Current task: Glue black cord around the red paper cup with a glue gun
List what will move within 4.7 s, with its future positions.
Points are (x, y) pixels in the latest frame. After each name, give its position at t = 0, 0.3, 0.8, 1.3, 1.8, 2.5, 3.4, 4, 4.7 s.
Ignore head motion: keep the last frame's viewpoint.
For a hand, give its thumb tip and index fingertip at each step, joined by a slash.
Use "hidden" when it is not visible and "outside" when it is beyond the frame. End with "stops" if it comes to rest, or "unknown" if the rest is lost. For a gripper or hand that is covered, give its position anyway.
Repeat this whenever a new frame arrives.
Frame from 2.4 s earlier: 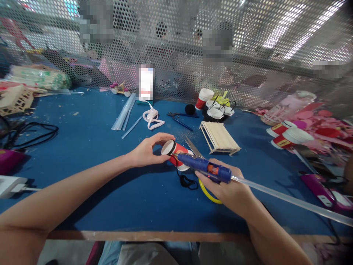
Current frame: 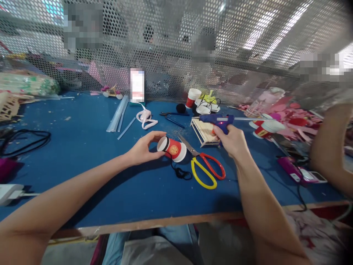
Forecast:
red paper cup: (173, 149) (173, 150) (168, 148) (172, 153) (177, 160) (176, 162) (174, 164) (173, 165) (171, 149)
blue hot glue gun: (217, 121) (214, 127) (213, 132) stops
black cord: (179, 171) (179, 171) (178, 170) (178, 166) (176, 151) (175, 152) (172, 155) (171, 155) (179, 168)
left hand: (164, 154)/(166, 135) (164, 154)/(167, 135) (164, 150)/(163, 132) (166, 155)/(168, 135) (170, 161)/(173, 141) (169, 165)/(176, 145) (173, 170)/(176, 147) (170, 164)/(176, 144) (163, 153)/(169, 135)
right hand: (213, 128)/(215, 133) (213, 129)/(219, 132) (171, 153)/(173, 155) (181, 153)/(183, 157) (182, 148)/(182, 152) (179, 149)/(178, 150) (178, 153)/(179, 156) (177, 154)/(179, 158) (179, 155)/(185, 162)

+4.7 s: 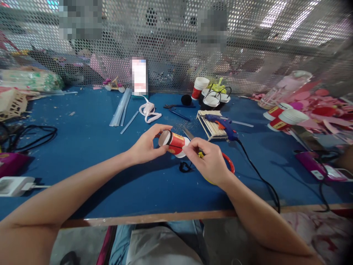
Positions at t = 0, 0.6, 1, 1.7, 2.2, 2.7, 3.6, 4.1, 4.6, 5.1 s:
blue hot glue gun: (223, 124) (222, 122) (223, 116) (207, 143) (204, 147) (205, 147) (210, 142) (208, 147) (210, 141) (225, 118)
black cord: (184, 163) (185, 173) stops
right hand: (184, 150)/(190, 158) (226, 128)/(226, 129) (218, 129)/(222, 123) (200, 150)/(200, 154) (199, 151)/(197, 152) (201, 149)/(199, 153) (206, 148)/(202, 150) (202, 154)/(199, 155) (207, 148)/(203, 147) (217, 125)/(221, 124)

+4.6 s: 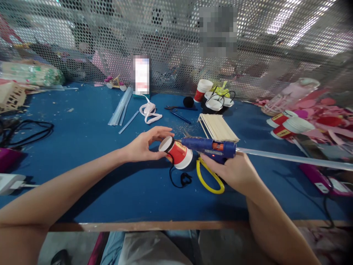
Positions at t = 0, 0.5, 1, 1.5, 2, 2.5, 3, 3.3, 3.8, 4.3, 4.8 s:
red paper cup: (176, 152) (176, 152) (177, 154) (172, 151) (176, 156) (177, 158) (176, 158) (174, 158) (174, 162) stops
blue hot glue gun: (212, 148) (228, 123) (220, 125) (224, 130) stops
black cord: (181, 179) (182, 179) (183, 180) (178, 178) (186, 177) (187, 177) (187, 178) (186, 179) (186, 181) (174, 153) (173, 152)
left hand: (165, 156)/(174, 131) (166, 156)/(173, 131) (166, 157)/(174, 133) (169, 155)/(171, 130) (170, 158)/(174, 134) (171, 162)/(176, 136) (168, 164)/(178, 138) (173, 169)/(179, 139) (175, 167)/(179, 140) (173, 170)/(181, 143) (171, 161)/(179, 141)
right hand: (207, 154)/(203, 153) (219, 130)/(223, 129) (222, 127)/(226, 133) (172, 156)/(177, 159) (185, 157)/(187, 161) (183, 147)/(185, 152) (182, 146)/(181, 149) (181, 146)/(181, 149) (181, 151)/(183, 155) (182, 153)/(183, 157) (178, 155)/(181, 160)

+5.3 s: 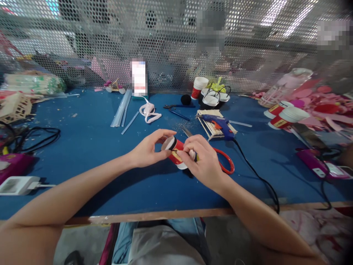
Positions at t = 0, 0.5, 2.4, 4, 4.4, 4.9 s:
red paper cup: (176, 152) (177, 145) (174, 144) (177, 146) (176, 145) (178, 147)
blue hot glue gun: (220, 124) (220, 124) (202, 147) (209, 144) (204, 150) (210, 141)
black cord: (174, 146) (191, 174) stops
left hand: (171, 154)/(177, 135) (167, 147)/(173, 131) (168, 144)/(170, 128) (168, 149)/(174, 131) (168, 148)/(172, 129) (167, 152)/(175, 131)
right hand: (180, 151)/(186, 157) (226, 121)/(225, 120) (198, 151)/(196, 155) (202, 152)/(198, 152) (201, 156)/(196, 158) (202, 152)/(204, 156)

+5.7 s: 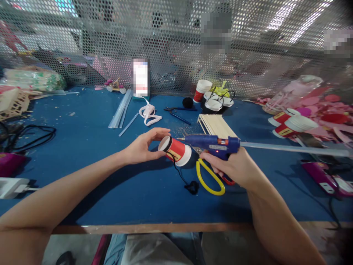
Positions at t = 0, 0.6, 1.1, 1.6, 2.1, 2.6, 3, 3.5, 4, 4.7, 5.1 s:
red paper cup: (175, 150) (176, 153) (173, 151) (174, 157) (177, 159) (177, 160) (176, 161) (173, 160) (174, 164) stops
blue hot glue gun: (214, 144) (222, 123) (226, 131) stops
black cord: (189, 185) (189, 185) (189, 188) (192, 181) (175, 152) (175, 153) (174, 153) (169, 155) (170, 155) stops
left hand: (165, 155)/(171, 133) (165, 156)/(170, 132) (167, 154)/(168, 131) (167, 158)/(172, 133) (169, 161)/(174, 136) (168, 164)/(176, 138) (167, 164)/(177, 141) (171, 170)/(176, 141) (173, 169)/(176, 142) (170, 164)/(177, 141) (167, 162)/(177, 142)
right hand: (202, 155)/(210, 162) (221, 125)/(226, 133) (172, 161)/(179, 155) (182, 157)/(183, 160) (183, 149)/(185, 154) (181, 148)/(183, 153) (181, 148)/(182, 151) (178, 151)/(179, 154) (180, 152)/(182, 156) (178, 152)/(179, 157) (176, 154)/(178, 159)

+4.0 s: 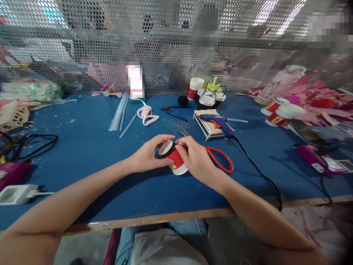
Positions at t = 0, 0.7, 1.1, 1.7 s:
red paper cup: (174, 158) (174, 158) (173, 159) (169, 143)
black cord: (170, 150) (171, 148) (171, 149) (186, 142)
left hand: (174, 163)/(174, 138) (170, 159)/(175, 137) (167, 157)/(175, 138) (161, 145)/(166, 128)
right hand: (178, 146)/(181, 150) (176, 147)/(178, 151) (175, 148)/(178, 153) (192, 133)/(191, 142)

